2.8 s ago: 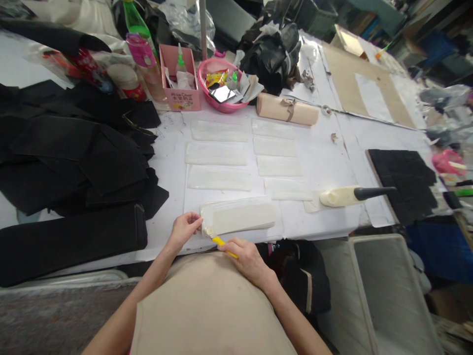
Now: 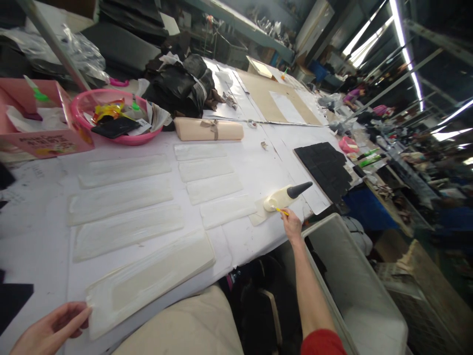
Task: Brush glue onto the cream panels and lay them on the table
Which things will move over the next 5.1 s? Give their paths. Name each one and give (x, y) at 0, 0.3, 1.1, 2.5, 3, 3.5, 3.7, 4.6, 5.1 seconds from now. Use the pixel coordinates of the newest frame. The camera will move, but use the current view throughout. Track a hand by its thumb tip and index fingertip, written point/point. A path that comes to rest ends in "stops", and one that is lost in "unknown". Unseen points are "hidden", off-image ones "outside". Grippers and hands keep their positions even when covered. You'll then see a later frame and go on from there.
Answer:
yellow-handled glue brush: (282, 211) (283, 211) (195, 270) (223, 260) (198, 269) (193, 268) (216, 260) (217, 250) (200, 276)
right hand: (281, 212)/(280, 211) (289, 210)/(288, 211) (209, 268)/(208, 265) (227, 268)/(227, 261) (202, 282)/(200, 274) (202, 271)/(203, 266) (220, 266)/(222, 261) (221, 256)/(223, 251) (198, 289)/(196, 282)

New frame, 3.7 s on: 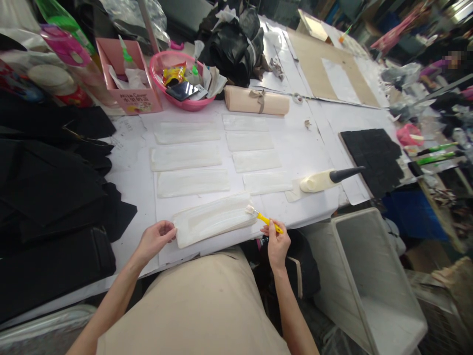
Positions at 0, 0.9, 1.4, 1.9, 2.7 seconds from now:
yellow-handled glue brush: (265, 219) (265, 212) (253, 228) (208, 242) (275, 225)
right hand: (271, 224)/(269, 221) (271, 217)/(269, 214) (252, 236)/(249, 231) (219, 248)/(215, 244) (283, 232)/(278, 229)

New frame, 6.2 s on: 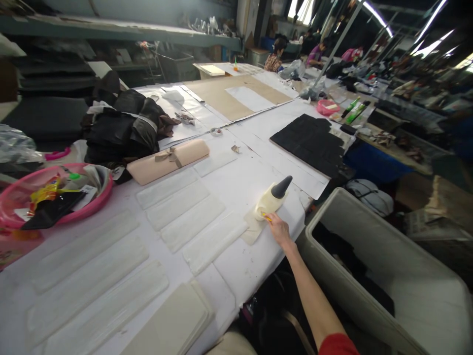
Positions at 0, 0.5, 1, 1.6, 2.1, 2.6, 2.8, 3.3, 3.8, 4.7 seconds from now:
yellow-handled glue brush: (267, 217) (272, 225) (279, 223) (230, 253) (194, 277) (172, 322) outside outside outside (195, 304)
cream panel: (163, 328) (163, 328) (163, 328) outside outside outside outside outside outside outside
right hand: (269, 217)/(263, 216) (272, 225)/(268, 224) (282, 220)/(284, 222) (240, 257)/(241, 252) (205, 282)/(207, 275) (185, 321)/(189, 310) outside/(155, 351) outside outside (200, 307)/(207, 299)

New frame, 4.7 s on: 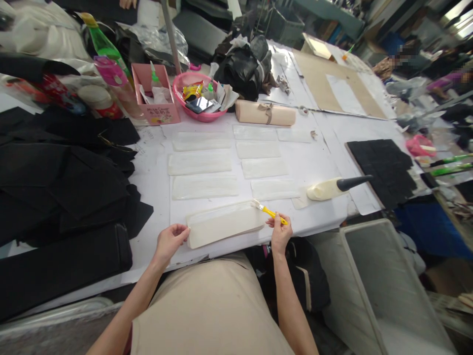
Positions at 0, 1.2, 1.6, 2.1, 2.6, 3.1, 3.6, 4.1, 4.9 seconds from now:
yellow-handled glue brush: (270, 212) (221, 233) (230, 238) (229, 240) (275, 231) (248, 236) (235, 237) (235, 228) (201, 235)
right hand: (278, 214)/(276, 215) (234, 235)/(232, 233) (238, 240)/(237, 239) (237, 242)/(236, 241) (280, 236)/(279, 234) (255, 243)/(251, 239) (247, 242)/(243, 238) (237, 237)/(233, 234) (206, 248)/(200, 249)

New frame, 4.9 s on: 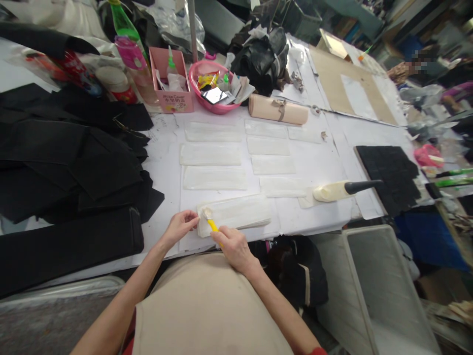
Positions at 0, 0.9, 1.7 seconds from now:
yellow-handled glue brush: (213, 225) (248, 221) (267, 229)
right hand: (218, 238)/(212, 238) (258, 223)/(256, 222) (275, 236)/(272, 233)

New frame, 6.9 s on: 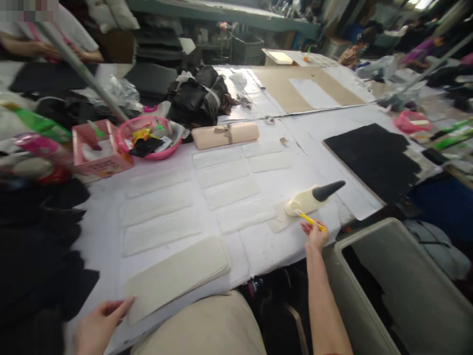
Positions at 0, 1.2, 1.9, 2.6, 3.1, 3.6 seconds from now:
yellow-handled glue brush: (309, 220) (153, 286) (147, 286) (203, 261) (217, 257) (168, 284)
cream panel: (177, 277) (186, 269) (184, 269) stops
left hand: (134, 297)/(126, 308) (131, 298)/(131, 299) stops
right hand: (315, 218)/(315, 221) (164, 281)/(167, 277) (150, 284)/(158, 279) (207, 262)/(214, 258) (216, 264)/(218, 255) (172, 293)/(171, 286)

